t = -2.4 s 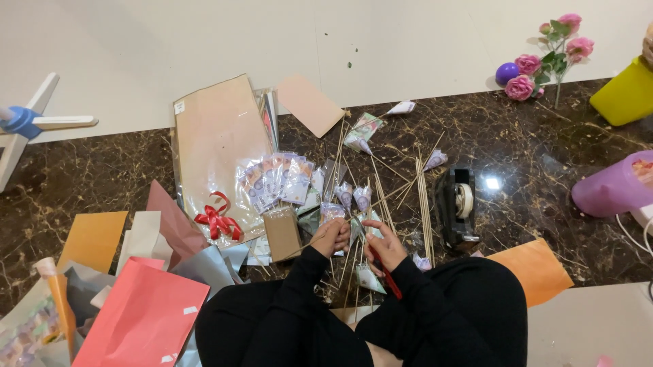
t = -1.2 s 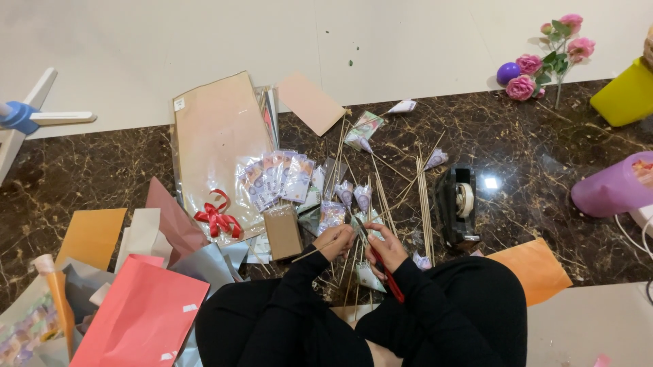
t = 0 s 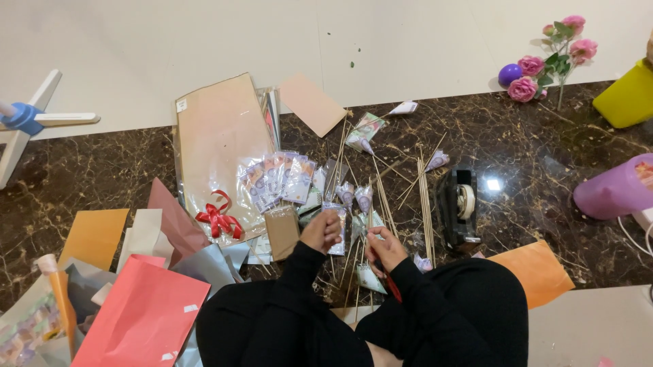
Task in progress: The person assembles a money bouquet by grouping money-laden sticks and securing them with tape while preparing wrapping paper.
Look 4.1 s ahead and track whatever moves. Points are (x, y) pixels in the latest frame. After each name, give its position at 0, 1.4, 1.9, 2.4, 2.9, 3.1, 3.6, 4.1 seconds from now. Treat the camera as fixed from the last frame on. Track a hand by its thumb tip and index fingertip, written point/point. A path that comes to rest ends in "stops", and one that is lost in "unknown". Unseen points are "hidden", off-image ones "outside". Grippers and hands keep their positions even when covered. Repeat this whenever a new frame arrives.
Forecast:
red-handled scissors: (379, 261) (374, 249) (374, 249) (374, 249) (373, 246) (373, 246) (371, 241) (369, 240)
thin wooden skewer: (332, 223) (329, 234) (329, 234) (329, 234) (331, 236) (333, 238) (341, 241) (329, 238)
left hand: (330, 213)/(329, 222) (346, 215)/(347, 231) (346, 215)/(348, 231) (346, 215)/(347, 231) (348, 219)/(347, 236) (351, 222)/(349, 239) (353, 228)/(353, 244) (346, 227)/(348, 235)

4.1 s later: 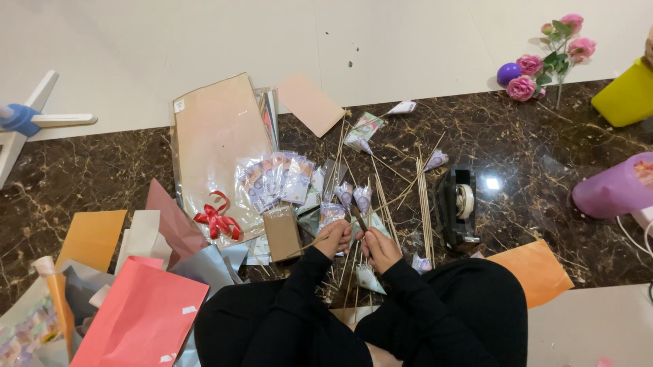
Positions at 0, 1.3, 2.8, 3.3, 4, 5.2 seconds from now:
thin wooden skewer: (329, 236) (338, 239) (323, 223) (334, 220) (354, 222) (357, 236)
left hand: (345, 225)/(346, 234) (350, 230)/(351, 242) (324, 209)/(323, 224) (335, 214)/(334, 228) (354, 227)/(354, 221) (357, 238)/(355, 239)
right hand: (369, 231)/(358, 238) (369, 232)/(360, 242) (368, 255)/(375, 243) (362, 229)/(365, 227) (371, 230)/(368, 228) (369, 238)/(364, 241)

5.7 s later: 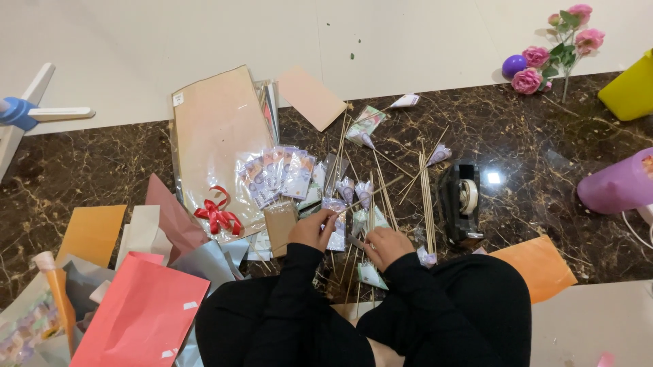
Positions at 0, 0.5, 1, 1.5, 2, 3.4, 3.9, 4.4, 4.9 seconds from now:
red-handled scissors: (365, 248) (366, 252) (381, 221) (365, 232) (365, 233) (363, 233) (363, 233) (360, 228) (360, 229)
thin wooden skewer: (338, 213) (340, 213) (327, 204) (343, 212) stops
left hand: (335, 220)/(335, 218) (338, 217)/(342, 217) (326, 208)/(328, 206) (342, 215)/(343, 215) (344, 218)/(344, 215) (346, 221)/(338, 222) (347, 222)/(338, 227) (348, 224)/(340, 228) (343, 221)/(338, 222)
right hand: (368, 245)/(372, 242) (379, 256)/(378, 245) (387, 224)/(376, 220) (362, 240)/(362, 229) (364, 239)/(363, 227) (361, 238)/(362, 237) (360, 238)/(361, 238) (358, 232)/(360, 233) (356, 232)/(361, 234)

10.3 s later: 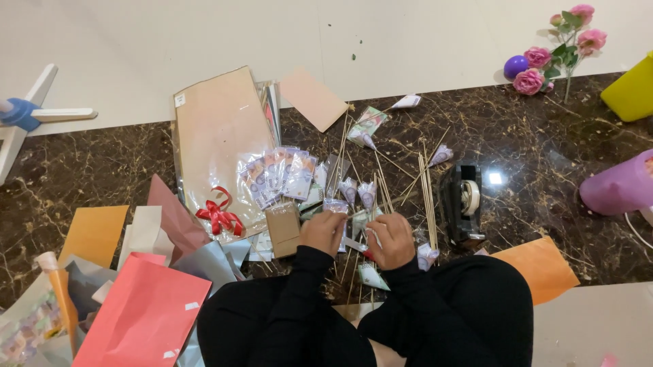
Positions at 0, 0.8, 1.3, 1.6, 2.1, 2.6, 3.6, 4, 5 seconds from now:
red-handled scissors: (365, 251) (365, 251) (365, 251) (365, 251) (365, 251) (365, 251) (368, 254) (374, 233) (369, 232)
thin wooden skewer: (349, 216) (357, 233) (358, 232) (358, 234) (357, 233) (357, 234) (345, 214) (341, 209) (350, 211)
left hand: (343, 222)/(345, 218) (355, 235)/(354, 235) (353, 235)/(353, 236) (353, 236)/(353, 237) (351, 236)/(351, 238) (354, 237)/(354, 238) (341, 219)/(342, 216) (338, 213)/(337, 212) (349, 214)/(348, 215)
right hand: (368, 230)/(368, 221) (365, 233)/(361, 233) (364, 234)/(361, 236) (364, 235)/(360, 238) (362, 235)/(359, 238) (364, 234)/(361, 238) (376, 256)/(376, 244) (376, 243)/(380, 232) (363, 236)/(367, 232)

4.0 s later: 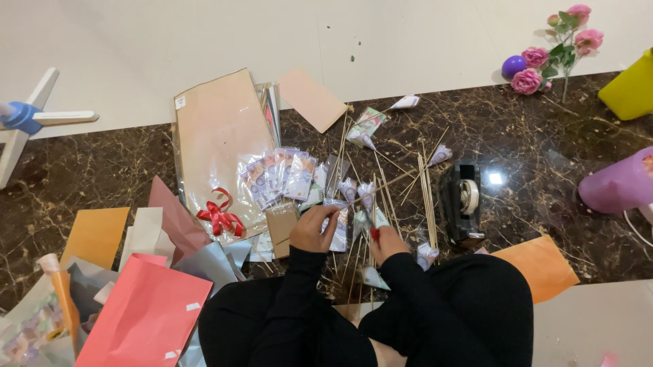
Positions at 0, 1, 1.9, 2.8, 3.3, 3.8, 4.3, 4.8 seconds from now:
thin wooden skewer: (341, 209) (349, 211) (348, 211) (351, 214) (352, 219) (346, 217) (341, 209) (344, 216)
left hand: (337, 213)/(336, 211) (348, 214)/(347, 215) (345, 213)/(344, 216) (350, 219)/(342, 227) (352, 224)/(346, 230) (347, 221)/(341, 225) (338, 212)/(333, 216) (345, 220)/(339, 223)
right hand: (376, 243)/(379, 232) (363, 236)/(367, 231) (362, 235)/(367, 232) (362, 238)/(369, 238) (361, 235)/(368, 236) (359, 234)/(366, 235) (359, 239)/(366, 240) (360, 240)/(367, 241)

